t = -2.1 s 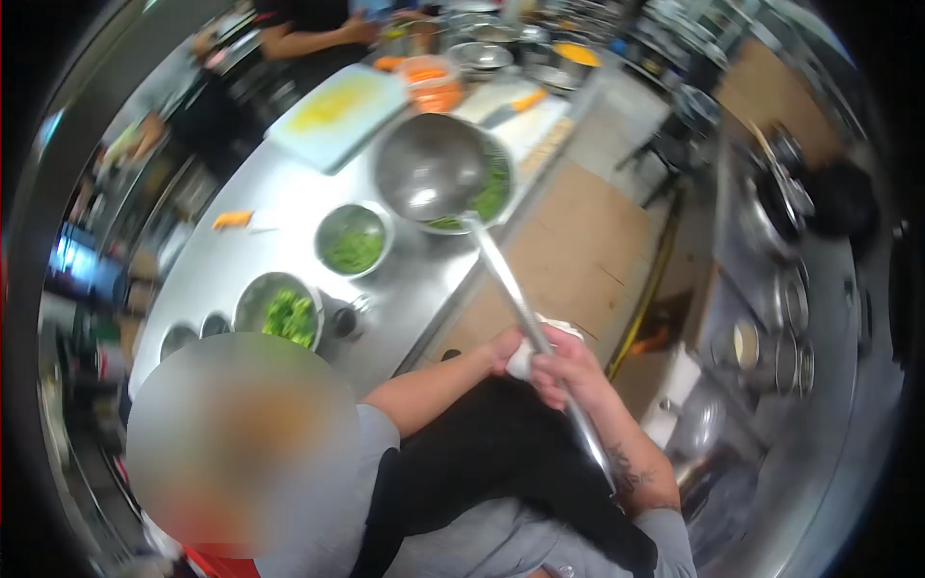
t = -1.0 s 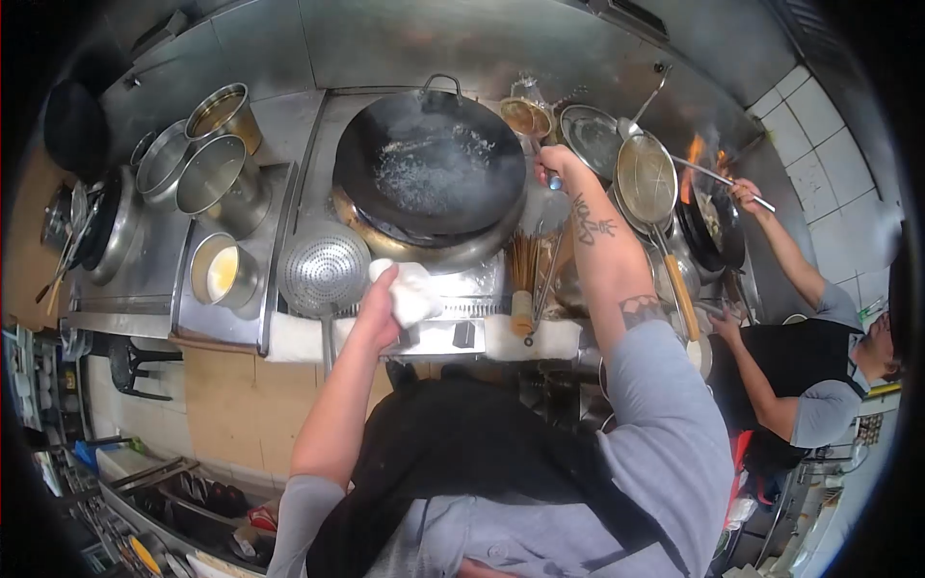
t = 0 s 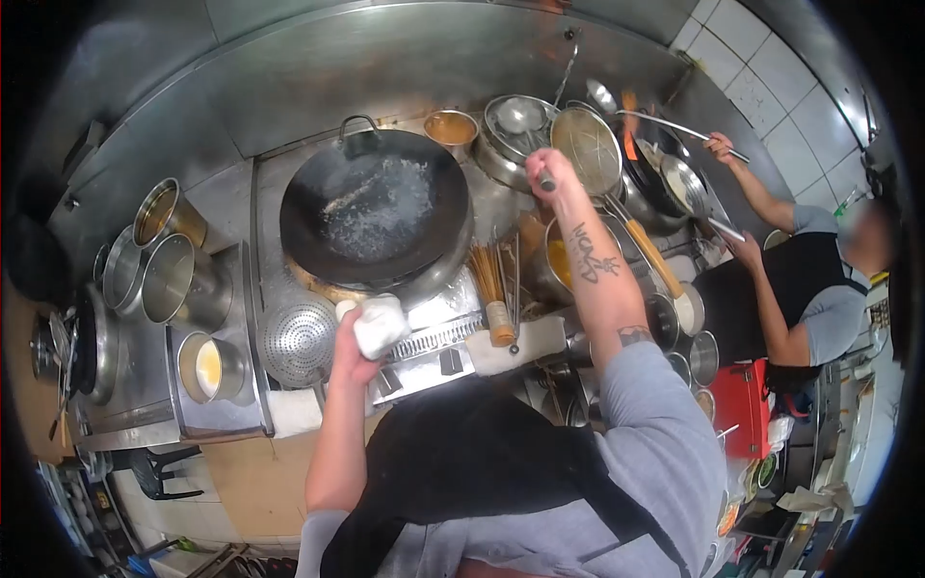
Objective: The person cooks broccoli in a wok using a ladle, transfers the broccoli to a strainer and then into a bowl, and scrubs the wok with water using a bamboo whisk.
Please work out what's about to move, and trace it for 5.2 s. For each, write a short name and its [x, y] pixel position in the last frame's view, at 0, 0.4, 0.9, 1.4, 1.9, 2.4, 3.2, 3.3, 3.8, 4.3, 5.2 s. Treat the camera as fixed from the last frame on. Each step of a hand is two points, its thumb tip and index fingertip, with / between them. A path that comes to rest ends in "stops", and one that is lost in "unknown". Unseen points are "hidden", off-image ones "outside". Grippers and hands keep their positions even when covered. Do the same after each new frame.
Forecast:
long steel ladle: [530, 142] [525, 158] [530, 148] [535, 140] [475, 195] [417, 258] [416, 253] [399, 254] [523, 259] [500, 290] [500, 290]
white folded cloth: [377, 325] [395, 293] [382, 364] [364, 386] [376, 349] [376, 375] [380, 373] [386, 349] [397, 292] stops
bamboo whisk: [493, 293] [493, 293] [493, 293] [493, 293] [493, 293] [493, 293] [493, 293] [493, 293] [493, 293] [497, 292] [375, 215]
left hand: [362, 305]/[383, 299] [378, 271]/[395, 273] [371, 355]/[381, 346] [347, 386]/[358, 365] [361, 348]/[377, 334] [360, 376]/[376, 357] [365, 358]/[373, 349] [368, 338]/[379, 332] [381, 271]/[393, 273] [387, 272]/[398, 272] [395, 276]/[392, 272]
right hand: [532, 154]/[536, 157] [586, 195]/[565, 191] [547, 205]/[547, 204] [538, 139]/[543, 141] [565, 213]/[527, 215] [475, 319]/[457, 295] [482, 321]/[467, 286] [471, 314]/[455, 282] [535, 342]/[542, 313] [499, 311]/[496, 311] [381, 212]/[384, 209]

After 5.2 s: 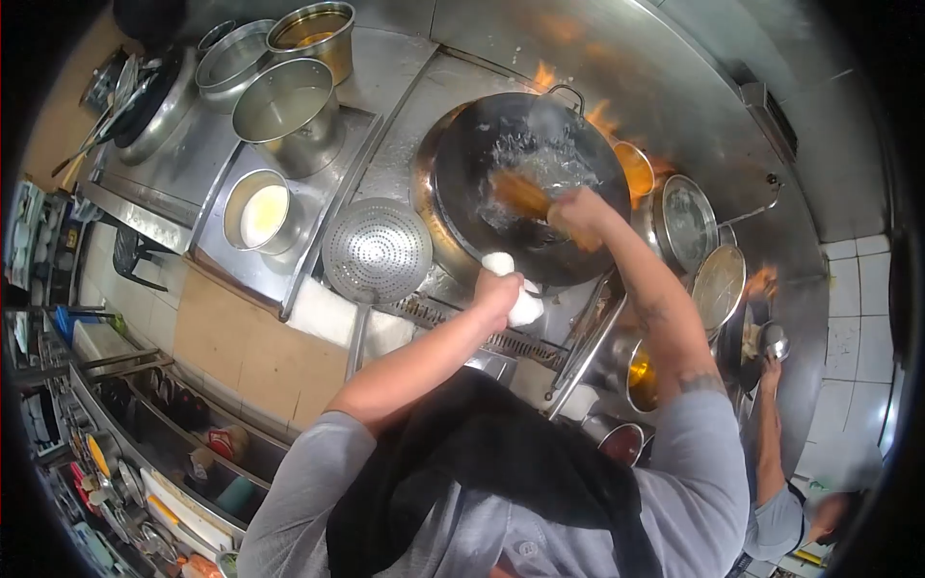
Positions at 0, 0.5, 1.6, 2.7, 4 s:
black wok: [532, 188] [531, 188] [529, 188] [528, 187] [517, 207]
white folded cloth: [517, 293] [517, 296] [511, 294] [514, 297] [450, 313]
bamboo whisk: [538, 204] [573, 174] [521, 163] [568, 189] [643, 292]
left hand: [521, 278]/[518, 270] [518, 277]/[515, 271] [517, 276]/[516, 273] [519, 275]/[517, 270] [461, 296]/[460, 291]
right hand: [549, 210]/[550, 207] [578, 199]/[585, 197] [526, 184]/[532, 178] [570, 211]/[574, 209] [620, 324]/[632, 304]

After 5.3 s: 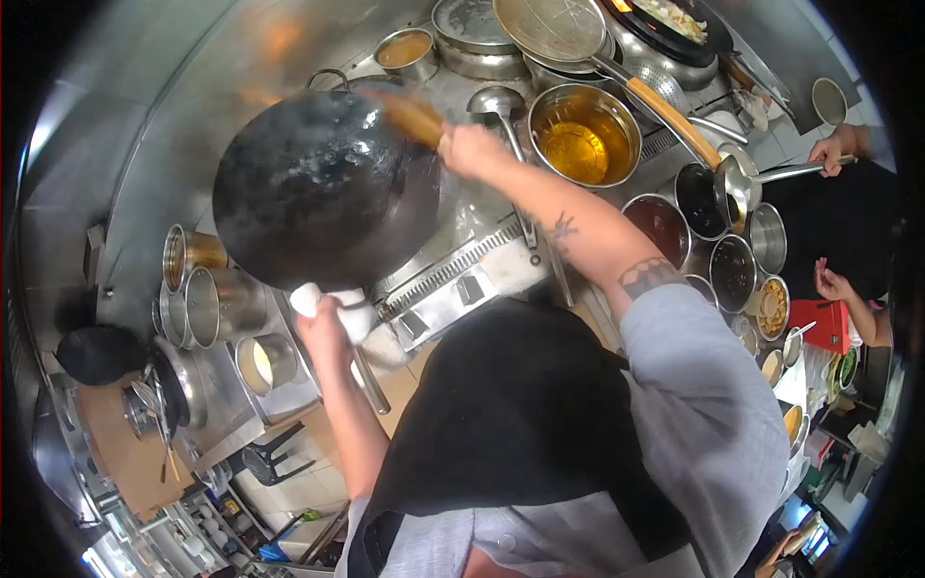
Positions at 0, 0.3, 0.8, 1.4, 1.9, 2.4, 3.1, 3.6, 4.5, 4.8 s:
long steel ladle: [517, 150] [517, 150] [521, 163] [458, 66] outside [441, 9] [464, 17] [424, 83] [420, 140] [420, 151]
black wok: [327, 191] [344, 184] [333, 168] [327, 170] [327, 170] [327, 170] [327, 170] [327, 180] stops
white folded cloth: [340, 311] [356, 295] [361, 266] [342, 349] [343, 350] [343, 354] [370, 322] [377, 243] [382, 290] [387, 285]
bamboo whisk: [419, 121] [483, 164] [502, 210] stops
left hand: [330, 299]/[325, 292] [345, 278]/[352, 273] [341, 253]/[356, 247] [320, 344]/[333, 327] [324, 351]/[335, 335] [323, 355]/[334, 338] [350, 312]/[365, 300] [362, 231]/[368, 228] [365, 276]/[383, 272] [369, 272]/[388, 264]
right hand: [446, 160]/[452, 148] [479, 218]/[497, 182] [544, 241]/[552, 224] [460, 63]/[464, 62] [418, 18]/[421, 24] [426, 4]/[427, 1] [454, 16]/[458, 14] [456, 77]/[427, 98] [446, 243]/[451, 202] [452, 281]/[459, 235]

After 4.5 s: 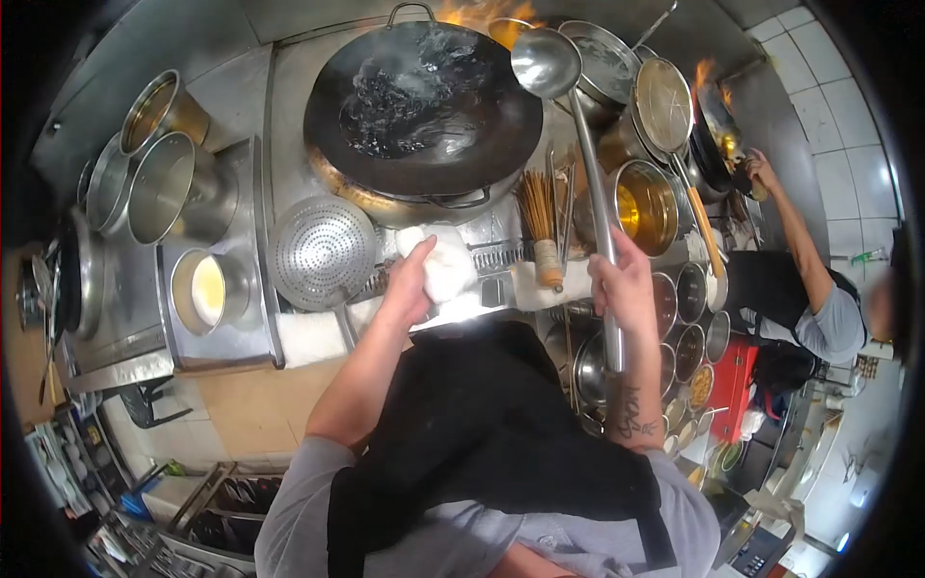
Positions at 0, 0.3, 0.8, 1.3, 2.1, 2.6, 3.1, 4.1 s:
long steel ladle: [585, 152] [584, 161] [571, 164] [546, 192] [568, 173] [608, 108] [615, 46] hidden
white folded cloth: [442, 263] [464, 263] [473, 226] [487, 190] [470, 218] [466, 211] [462, 277] [459, 332]
left hand: [432, 241]/[441, 243] [453, 240]/[465, 239] [474, 210]/[474, 204] [504, 180]/[471, 189] [480, 208]/[461, 200] [454, 184]/[454, 187] [463, 262]/[456, 256] [429, 436]/[412, 427]
right hand: [596, 260]/[599, 225] [594, 297]/[600, 258] [592, 295]/[594, 251] [573, 278]/[575, 242] [586, 255]/[580, 235] [611, 114]/[610, 116] [619, 40]/[624, 43] [571, 271]/[584, 249]

